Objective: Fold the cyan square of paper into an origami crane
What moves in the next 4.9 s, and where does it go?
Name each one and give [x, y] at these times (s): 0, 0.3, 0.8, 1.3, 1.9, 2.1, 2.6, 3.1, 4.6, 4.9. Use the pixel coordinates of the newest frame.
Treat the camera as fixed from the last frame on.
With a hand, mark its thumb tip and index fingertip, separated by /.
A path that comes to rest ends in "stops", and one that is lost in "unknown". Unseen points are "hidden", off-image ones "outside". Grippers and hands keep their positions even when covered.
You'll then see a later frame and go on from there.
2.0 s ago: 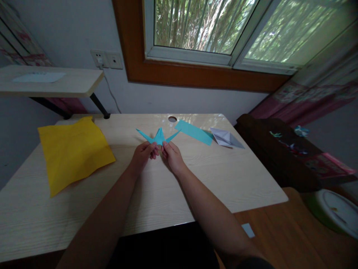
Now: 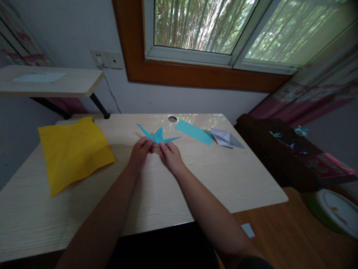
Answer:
left hand: [153, 140]/[154, 146] [151, 138]/[151, 143] [147, 138]/[148, 142] [150, 140]/[152, 143] [152, 141]/[154, 145] [153, 142]/[155, 141] [156, 141]/[156, 137] [154, 141]/[153, 141] [153, 144]/[150, 135] [155, 145]/[152, 140]
right hand: [161, 143]/[160, 151] [163, 141]/[162, 146] [174, 137]/[174, 138] [167, 139]/[167, 137] [160, 144]/[163, 138] [159, 145]/[160, 140] [158, 146]/[159, 143] [160, 146]/[161, 138] [169, 137]/[168, 138] [170, 137]/[169, 137]

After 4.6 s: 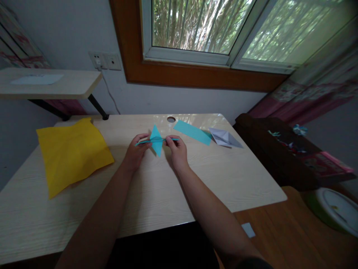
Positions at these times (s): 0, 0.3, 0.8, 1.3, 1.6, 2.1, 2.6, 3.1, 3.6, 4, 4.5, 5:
left hand: [152, 144]/[149, 136] [154, 145]/[151, 140] [150, 141]/[150, 139] [152, 143]/[149, 136] [152, 144]/[149, 135] [152, 142]/[149, 136] [145, 137]/[142, 137] [129, 131]/[138, 134] [138, 134]/[139, 134] [136, 135]/[138, 135] [136, 134]/[138, 136] [139, 135]/[141, 136]
right hand: [168, 138]/[167, 138] [169, 137]/[168, 137] [158, 143]/[160, 140] [161, 142]/[162, 139] [158, 144]/[160, 138] [158, 144]/[159, 141] [160, 142]/[161, 142] [161, 142]/[162, 146] stops

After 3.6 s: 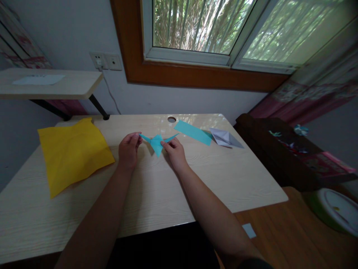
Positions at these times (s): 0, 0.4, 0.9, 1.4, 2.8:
left hand: [138, 134]/[140, 134] [137, 135]/[139, 135] [136, 134]/[139, 136] [140, 136]/[141, 136] [152, 143]/[151, 142]

